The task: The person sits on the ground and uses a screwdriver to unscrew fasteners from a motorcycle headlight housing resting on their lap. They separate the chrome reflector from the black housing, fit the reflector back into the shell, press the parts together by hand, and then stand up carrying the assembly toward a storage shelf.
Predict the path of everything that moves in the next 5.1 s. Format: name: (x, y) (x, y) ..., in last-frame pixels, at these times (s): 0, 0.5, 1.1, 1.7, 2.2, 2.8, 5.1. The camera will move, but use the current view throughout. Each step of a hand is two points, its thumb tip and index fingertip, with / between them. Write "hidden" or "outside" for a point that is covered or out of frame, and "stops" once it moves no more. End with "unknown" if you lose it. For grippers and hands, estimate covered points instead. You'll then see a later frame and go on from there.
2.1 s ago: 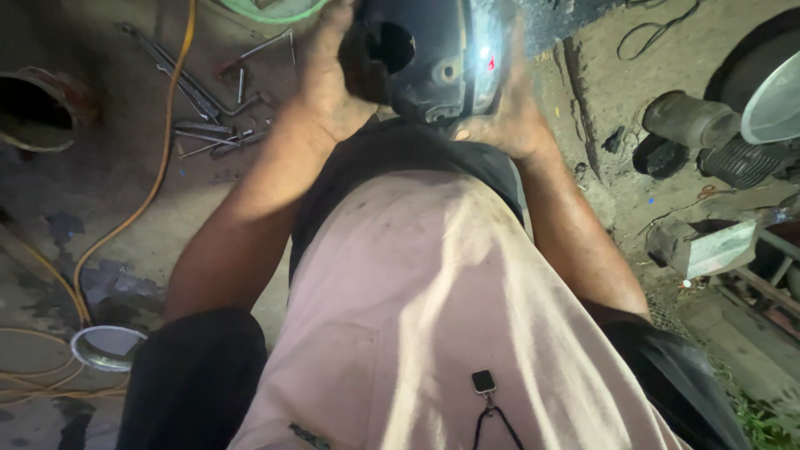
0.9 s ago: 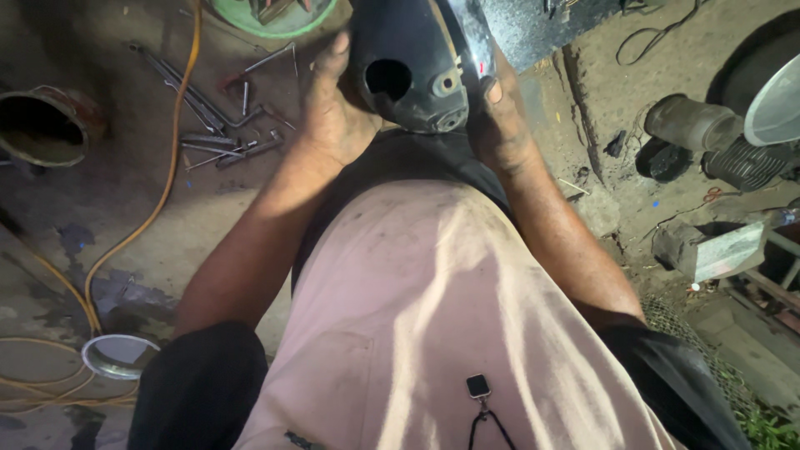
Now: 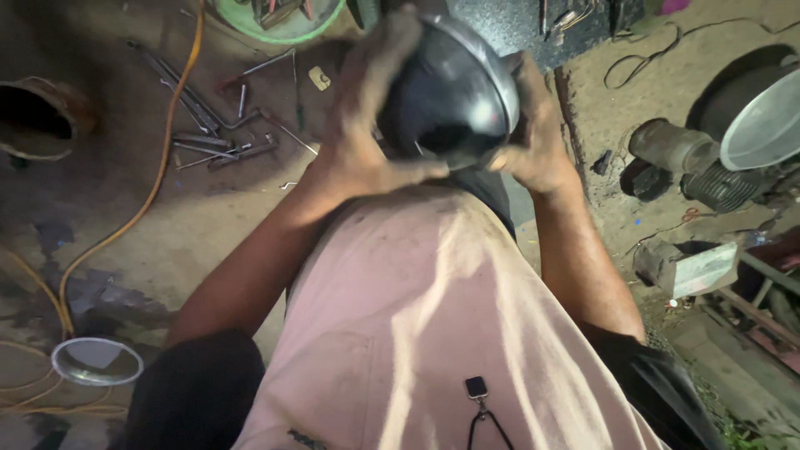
black headlight housing with chrome rim: (446, 94) (450, 138) (436, 134) (437, 129) (437, 128) (446, 126) (450, 155)
left hand: (438, 163)/(412, 41) (454, 203)/(444, 72) (429, 182)/(429, 54) (434, 189)/(453, 63) (429, 181)/(439, 60) (430, 176)/(450, 55) (447, 161)/(443, 112)
right hand: (483, 169)/(488, 74) (459, 202)/(491, 99) (478, 187)/(475, 125) (478, 187)/(479, 123) (478, 185)/(477, 126) (486, 188)/(496, 147) unknown

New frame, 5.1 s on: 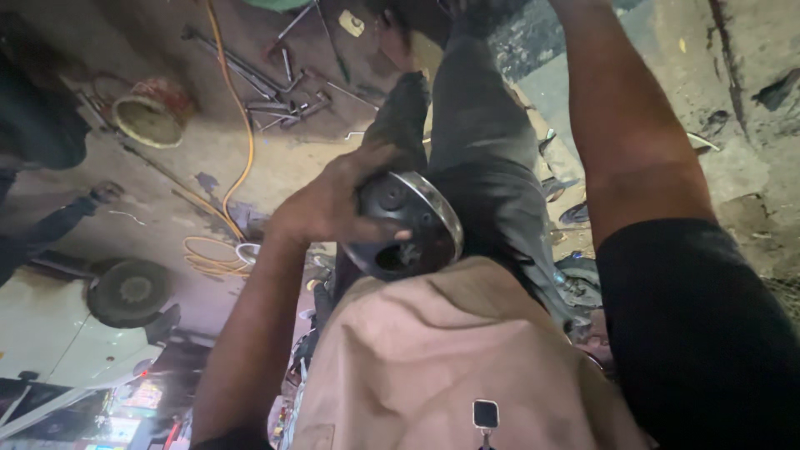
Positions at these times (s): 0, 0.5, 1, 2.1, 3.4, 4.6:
black headlight housing with chrome rim: (405, 226) (385, 230) (374, 253) (324, 283) (333, 231) (265, 351)
left hand: (397, 237)/(404, 167) (379, 241)/(389, 170) (369, 279)/(381, 206) (334, 302)/(346, 219) (320, 235)/(332, 160) (231, 383)/(269, 246)

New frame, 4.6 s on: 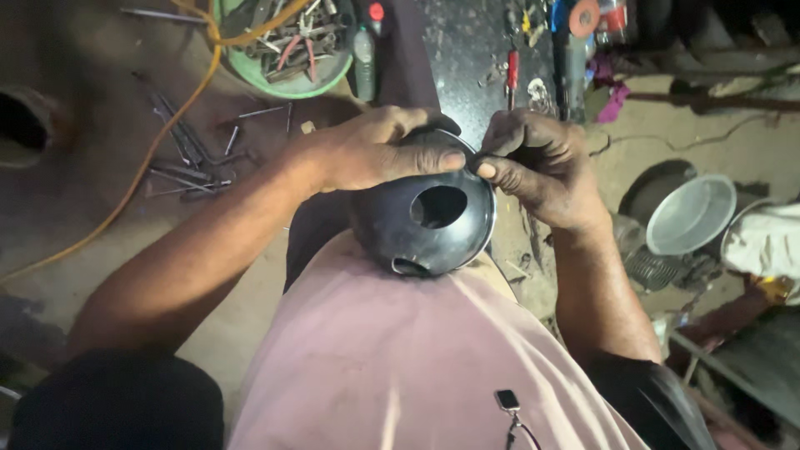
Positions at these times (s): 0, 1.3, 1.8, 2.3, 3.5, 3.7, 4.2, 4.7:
black headlight housing with chrome rim: (422, 206) (448, 205) (465, 204) (547, 169) (597, 142) (609, 146) (605, 156) (608, 147)
left hand: (461, 170)/(439, 123) (458, 212)/(448, 119) (480, 207)/(459, 134) (561, 177)/(546, 88) (561, 162)/(543, 71) (579, 158)/(568, 74) (554, 172)/(560, 80) (559, 163)/(557, 73)
right hand: (484, 170)/(492, 167) (506, 187)/(512, 183) (519, 180)/(542, 185) (598, 160)/(607, 132) (645, 111)/(651, 99) (652, 120)/(646, 105) (658, 129)/(652, 102) (668, 117)/(662, 108)

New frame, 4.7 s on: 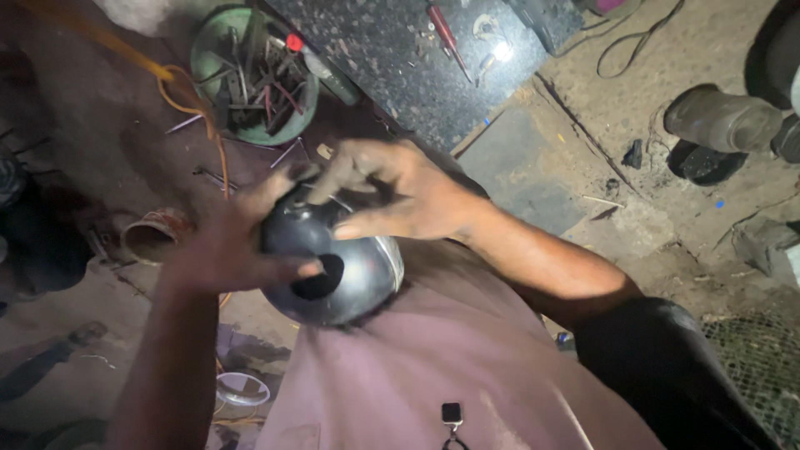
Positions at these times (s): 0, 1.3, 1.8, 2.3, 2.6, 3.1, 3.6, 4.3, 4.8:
black headlight housing with chrome rim: (330, 257) (319, 259) (302, 295) (298, 226) (295, 223) (261, 265) (259, 237) (250, 240) (232, 256)
short metal bolt: hidden hidden hidden hidden (365, 263) (315, 293) (262, 325) (243, 321) hidden
left hand: (313, 272)/(301, 169) (299, 273)/(290, 188) (268, 304)/(281, 256) (243, 228)/(269, 211) (231, 220)/(260, 205) (229, 253)/(256, 239) (197, 257)/(220, 233) (192, 265)/(214, 233) (183, 281)/(202, 251)
right hand: (335, 236)/(351, 211) (316, 208)/(328, 187) unknown

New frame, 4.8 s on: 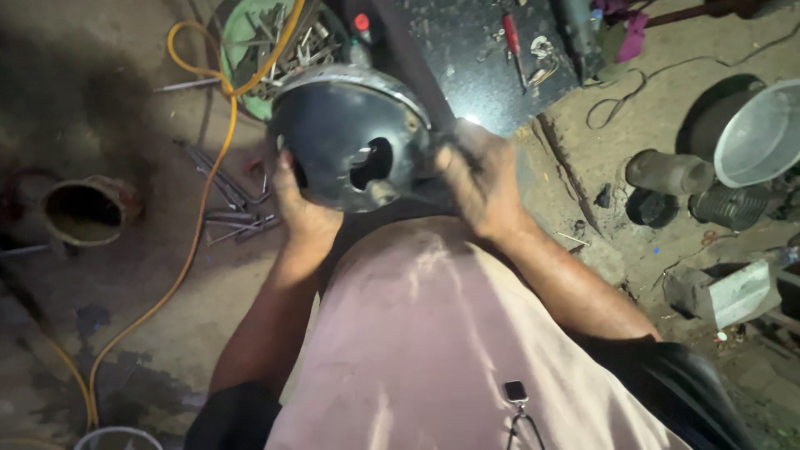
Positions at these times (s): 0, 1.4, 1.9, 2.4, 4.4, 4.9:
black headlight housing with chrome rim: (350, 140) (363, 142) (403, 209) (359, 160) (444, 67) (499, 26)
grey headlight housing with wide chrome rim: hidden hidden hidden outside (462, 206) (456, 210)
left hand: (282, 155)/(310, 129) (302, 129)/(335, 105) (372, 177)/(374, 169) (363, 162)/(349, 156) (415, 102)/(418, 110) (434, 70)/(404, 41)
right hand: (439, 149)/(446, 156) (478, 93)/(476, 109) unknown

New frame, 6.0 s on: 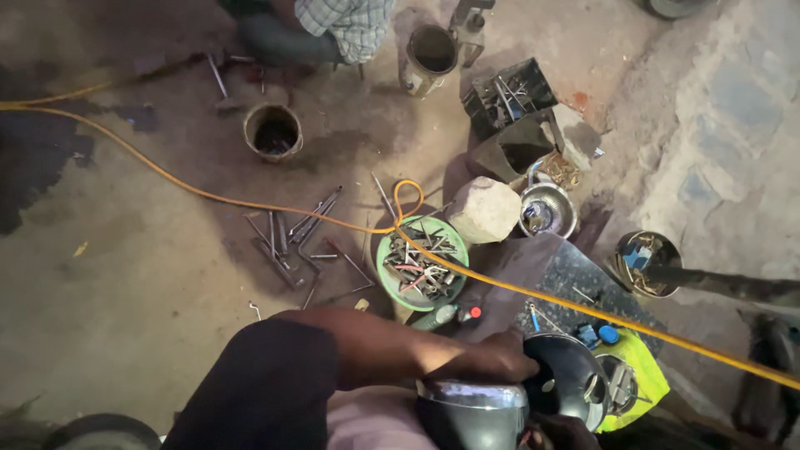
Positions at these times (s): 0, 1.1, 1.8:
black headlight housing with chrome rim: (562, 381) (500, 378) (496, 366)
grey headlight housing with wide chrome rim: (472, 414) (489, 424) outside
left hand: (539, 371)/(516, 346) (461, 368)/(461, 360) (449, 357)/(458, 354)
right hand: (524, 417)/(529, 410) (507, 425)/(519, 411) (540, 447)/(545, 433)

